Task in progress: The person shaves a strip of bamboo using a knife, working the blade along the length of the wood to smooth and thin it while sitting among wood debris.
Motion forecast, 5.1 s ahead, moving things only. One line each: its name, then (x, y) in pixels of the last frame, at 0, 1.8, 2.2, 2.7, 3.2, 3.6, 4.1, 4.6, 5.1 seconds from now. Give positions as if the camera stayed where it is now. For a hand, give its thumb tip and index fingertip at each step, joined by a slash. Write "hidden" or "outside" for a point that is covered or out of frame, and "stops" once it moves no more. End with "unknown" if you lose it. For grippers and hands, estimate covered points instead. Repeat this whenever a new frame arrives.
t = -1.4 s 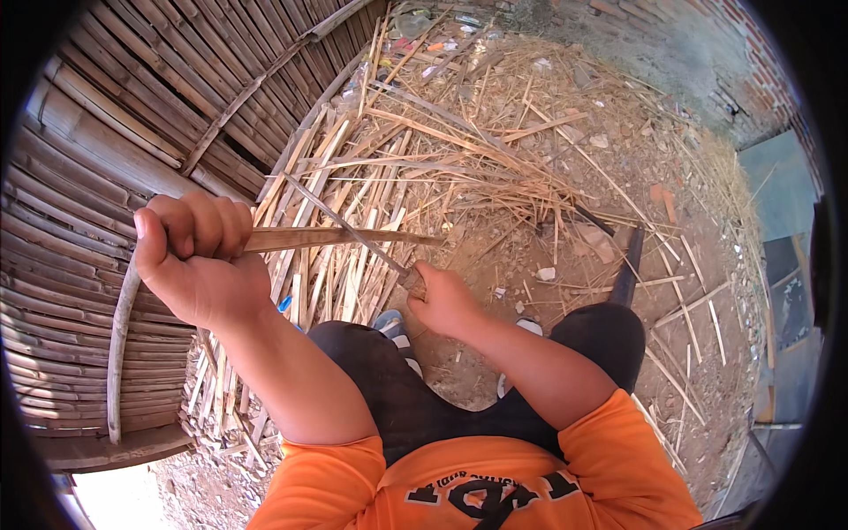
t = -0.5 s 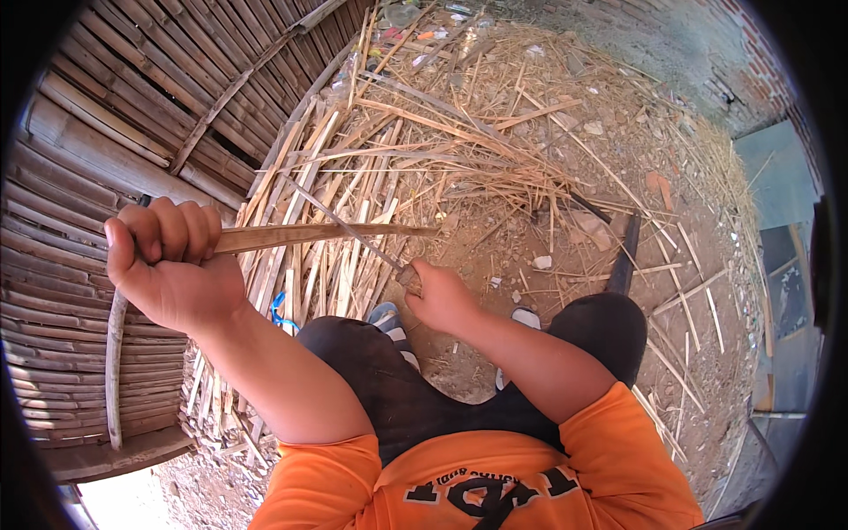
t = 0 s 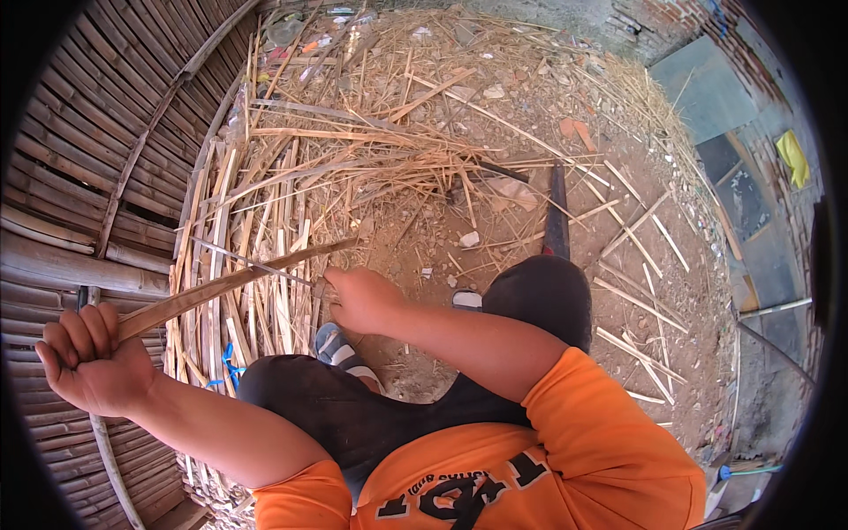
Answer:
long flat bamboo strip: (219, 286) (196, 292) (193, 299) stops
long knife with wooden handle: (269, 269) (320, 262) (331, 264) (264, 262) (283, 262) (305, 246) (306, 240) (300, 242) (313, 246)
left hand: (43, 339)/(75, 362) (45, 342)/(76, 365) (39, 345)/(78, 366) (43, 348)/(77, 372) (46, 359)/(75, 382) (43, 339)/(72, 368) (44, 326)/(73, 363) (46, 339)/(67, 367) (47, 331)/(68, 362)
right hand: (336, 308)/(336, 286) (360, 300)/(363, 281) (366, 300)/(368, 283) (327, 296)/(329, 276) (342, 296)/(343, 277) (349, 291)/(352, 277) (343, 292)/(348, 276) (342, 290)/(348, 274) (349, 294)/(354, 278)

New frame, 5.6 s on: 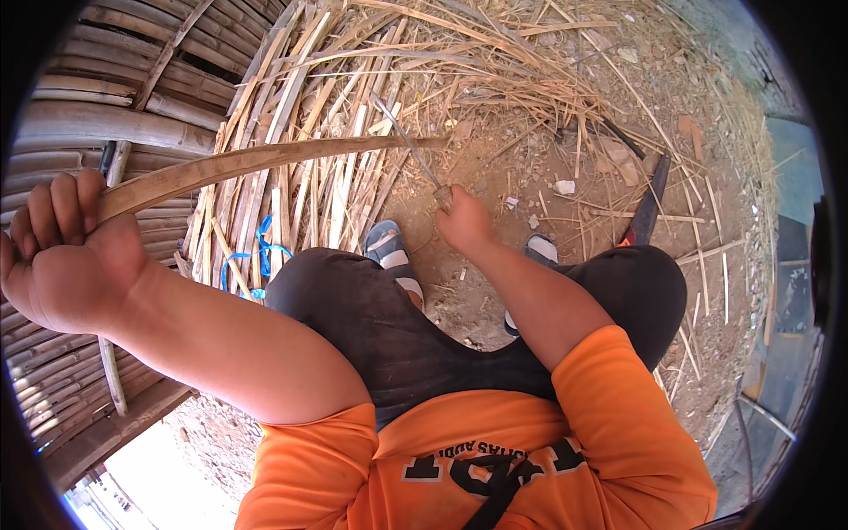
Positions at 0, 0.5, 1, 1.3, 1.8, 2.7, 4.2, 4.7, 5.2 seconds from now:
long knife with wooden handle: (416, 155) (422, 154) (424, 159) (399, 136) (425, 156) (384, 117) (335, 133) (412, 159) (443, 171)
right hand: (441, 210)/(450, 197) (447, 210)/(454, 197) (445, 217)/(453, 205) (429, 203)/(439, 189) (448, 212)/(456, 201) (426, 189)/(433, 178) (393, 198)/(400, 182) (439, 217)/(445, 205) (454, 221)/(462, 211)

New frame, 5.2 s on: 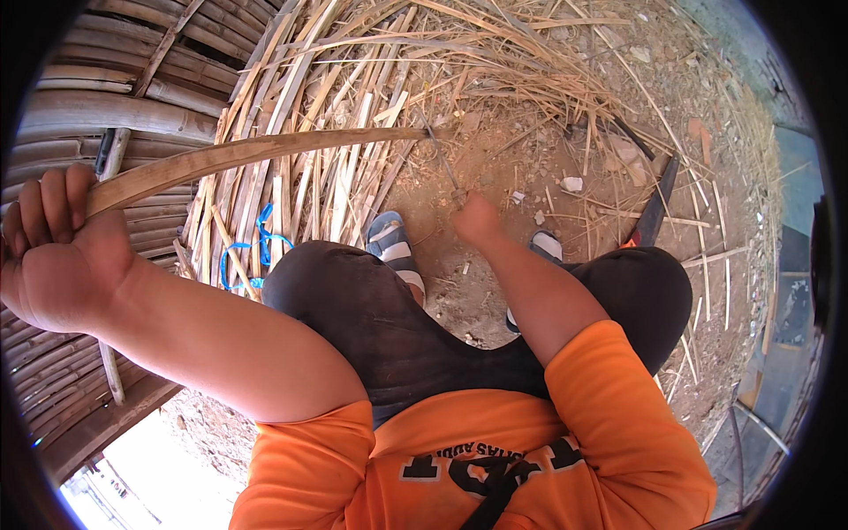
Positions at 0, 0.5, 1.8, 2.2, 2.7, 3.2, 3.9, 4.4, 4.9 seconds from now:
long knife with wooden handle: (447, 167) (417, 152) (348, 130) (447, 171) (430, 165) (402, 135) (427, 154) (458, 171) (366, 144)
right hand: (456, 217)/(465, 208) (443, 210)/(452, 199) (408, 191)/(416, 175) (456, 219)/(465, 211) (453, 220)/(462, 207) (421, 202)/(429, 185) (441, 209)/(450, 197) (478, 220)/(484, 210) (417, 205)/(422, 180)

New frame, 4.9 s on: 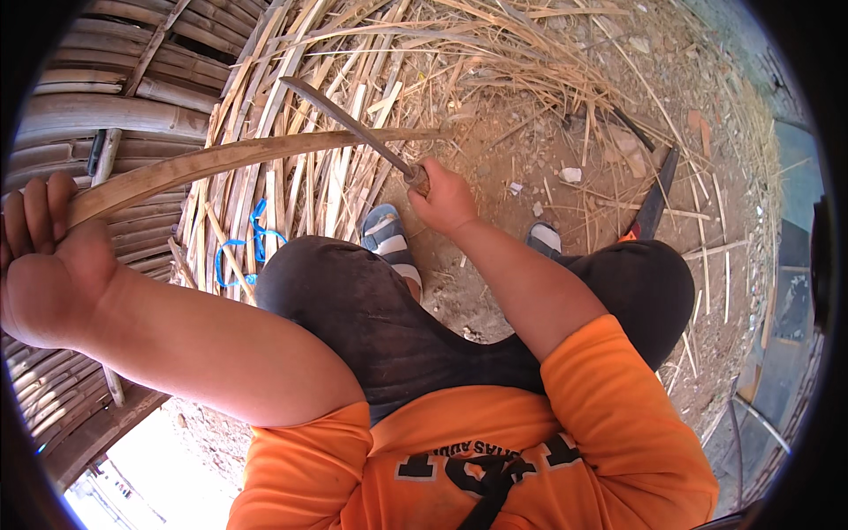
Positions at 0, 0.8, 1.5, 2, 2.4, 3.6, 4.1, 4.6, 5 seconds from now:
long flat bamboo strip: (217, 159) (212, 160) (212, 162) (192, 167) (150, 280) hidden hidden hidden (165, 210)
long knife with wooden handle: (360, 132) (414, 148) (413, 144) (470, 175) (480, 117) (447, 134) (453, 169) (460, 190) (490, 89)
right hand: (414, 194)/(418, 169) (449, 208)/(459, 190) (447, 206)/(459, 191) (466, 208)/(472, 210) (475, 175)/(482, 166) (448, 200)/(458, 196) (437, 205)/(439, 207) (452, 224)/(451, 230) (487, 157)/(496, 153)

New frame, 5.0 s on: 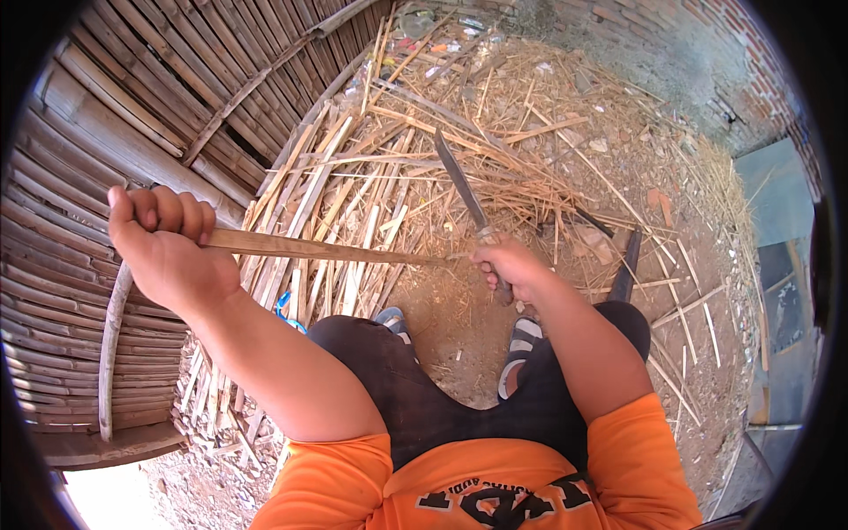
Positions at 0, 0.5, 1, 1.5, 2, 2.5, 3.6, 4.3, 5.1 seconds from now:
long flat bamboo strip: (294, 248) (329, 301) (422, 339) (485, 303) (490, 282) (486, 269) (372, 368) (342, 350) (304, 267)
long knife with wooden handle: (473, 209) (539, 203) (574, 178) (583, 187) (582, 188) (586, 192) (541, 183) (534, 175) (509, 172)
left hand: (117, 193)/(149, 220) (145, 200)/(195, 237) (222, 168)/(285, 233) (418, 23)/(434, 111) (403, 4)/(423, 90) outside/(427, 71) (176, 226)/(250, 270) (67, 403)/(129, 415) unknown
right hand: (473, 259)/(479, 256) (527, 251)/(534, 247) (545, 237)/(552, 237) (555, 233)/(560, 233) (553, 229)/(558, 229) (557, 234)/(561, 233) (532, 235)/(540, 235) (531, 243)/(538, 229) (537, 247)/(544, 225)

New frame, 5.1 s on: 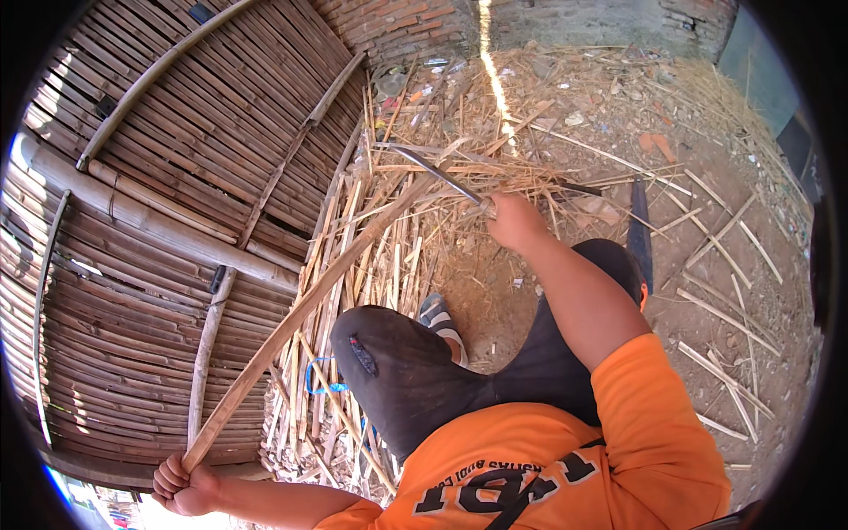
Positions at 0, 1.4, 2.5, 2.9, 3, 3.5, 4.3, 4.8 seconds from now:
long flat bamboo strip: (322, 288) (317, 273) (420, 250) (417, 235) (417, 235) (409, 226) (385, 218) (409, 226)
long knife with wooden handle: (444, 178) (411, 206) (479, 113) (443, 113) (445, 114) (388, 277) (410, 181) (412, 183)
left hand: (149, 486)/(172, 493) (153, 484)/(173, 489) (300, 368)/(267, 349) (374, 387)/(393, 389) (380, 394)/(400, 399) (353, 377)/(351, 387) (356, 394)/(368, 408) (370, 401)/(372, 419)
right hand: (491, 225)/(494, 206) (472, 240)/(470, 222) (457, 185)/(463, 182) (424, 200)/(428, 197) (421, 206)/(424, 201) (464, 260)/(456, 241) (477, 222)/(473, 205) (484, 220)/(481, 201)

